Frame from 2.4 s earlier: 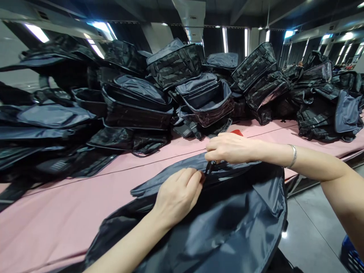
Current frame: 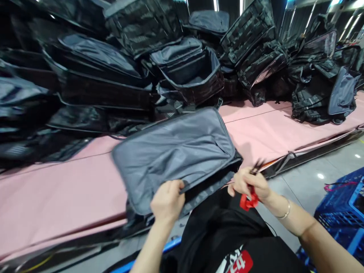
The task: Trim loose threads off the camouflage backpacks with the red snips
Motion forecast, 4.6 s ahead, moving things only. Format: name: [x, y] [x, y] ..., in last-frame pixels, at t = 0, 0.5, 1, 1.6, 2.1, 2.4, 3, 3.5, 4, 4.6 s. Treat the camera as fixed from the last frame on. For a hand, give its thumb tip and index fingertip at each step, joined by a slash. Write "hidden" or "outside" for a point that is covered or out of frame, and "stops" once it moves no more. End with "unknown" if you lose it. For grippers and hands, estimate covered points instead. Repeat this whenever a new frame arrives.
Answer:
camouflage backpack with gray lining: [176, 163] [180, 164] [182, 166] [181, 169] stops
red thread snips: [251, 186] [225, 191] [225, 193] [227, 203] [220, 203] [221, 204] [221, 203] [220, 203] [222, 199] [222, 200]
left hand: [171, 190]/[179, 188] [180, 202]/[188, 199] [195, 207]/[196, 205] [202, 200]/[203, 203] stops
right hand: [240, 176]/[239, 192] [213, 184]/[217, 192] [215, 183]/[220, 192] [225, 206]/[223, 201] [218, 208]/[217, 202] [219, 207]/[217, 201] [219, 207]/[217, 202] [217, 207]/[216, 201] [220, 203]/[219, 198] [221, 204]/[220, 198]

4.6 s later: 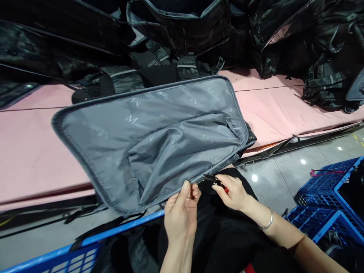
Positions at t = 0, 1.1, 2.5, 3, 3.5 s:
camouflage backpack with gray lining: [159, 138] [149, 141] [146, 140] [147, 141] [149, 142]
red thread snips: [217, 182] [212, 180] [201, 173] [191, 176] [191, 175]
left hand: [191, 183]/[191, 187] [180, 184]/[180, 187] [173, 185]/[176, 187] [170, 187]/[176, 188] [170, 188]/[176, 188]
right hand: [215, 188]/[214, 180] [214, 183]/[213, 177] [205, 172]/[205, 172] [195, 174]/[196, 173] [195, 174]/[194, 173]

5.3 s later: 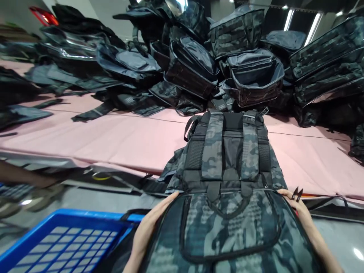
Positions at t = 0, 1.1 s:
camouflage backpack with gray lining: [225, 193] [235, 169]
red thread snips: [296, 201] [290, 196]
left hand: [169, 201]/[175, 197] [216, 196]/[216, 192]
right hand: [284, 199]/[279, 194] [284, 183]/[285, 180]

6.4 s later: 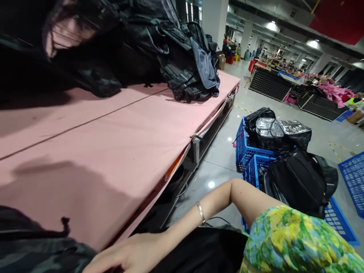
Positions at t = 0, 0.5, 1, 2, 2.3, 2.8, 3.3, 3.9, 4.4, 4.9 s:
camouflage backpack with gray lining: [37, 246] [14, 252] hidden hidden hidden hidden hidden hidden hidden hidden
red thread snips: hidden outside [121, 245] outside hidden hidden hidden hidden hidden hidden
right hand: outside outside [105, 265]/[109, 252] outside unknown

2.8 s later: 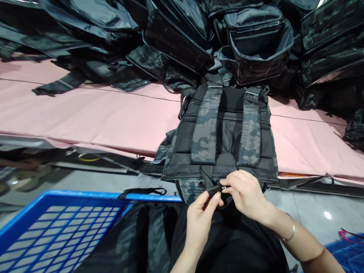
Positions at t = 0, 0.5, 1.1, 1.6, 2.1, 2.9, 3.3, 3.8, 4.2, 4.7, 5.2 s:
red thread snips: [225, 187] [233, 182] [234, 186] [228, 186] [229, 187] [228, 193] [268, 191] [258, 197] [256, 194] [249, 190] hidden
left hand: [219, 196]/[220, 201] [215, 198]/[202, 192] [214, 202]/[212, 190] [215, 202]/[214, 190] [216, 205]/[213, 191] [217, 205]/[212, 190] [236, 201]/[240, 186] [239, 194]/[238, 190] [242, 196]/[240, 189] unknown
right hand: [226, 187]/[223, 187] [230, 184]/[226, 179] [232, 188]/[229, 185] [228, 188]/[225, 185] [230, 189]/[227, 186] [234, 193]/[230, 192] [264, 188]/[264, 181] [256, 201]/[256, 192] [255, 196]/[254, 191] [243, 194]/[245, 192] unknown

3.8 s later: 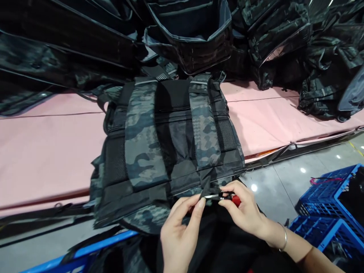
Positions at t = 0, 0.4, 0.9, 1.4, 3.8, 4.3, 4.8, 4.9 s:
camouflage backpack with gray lining: [168, 148] [172, 148] [173, 144] [173, 142] [160, 147] [221, 154] [181, 152] [163, 152]
red thread snips: [224, 196] [221, 194] [218, 191] hidden [243, 166] [240, 170] [236, 179] [234, 180]
right hand: [223, 202]/[221, 193] [221, 197]/[219, 192] [211, 199]/[213, 195] unknown

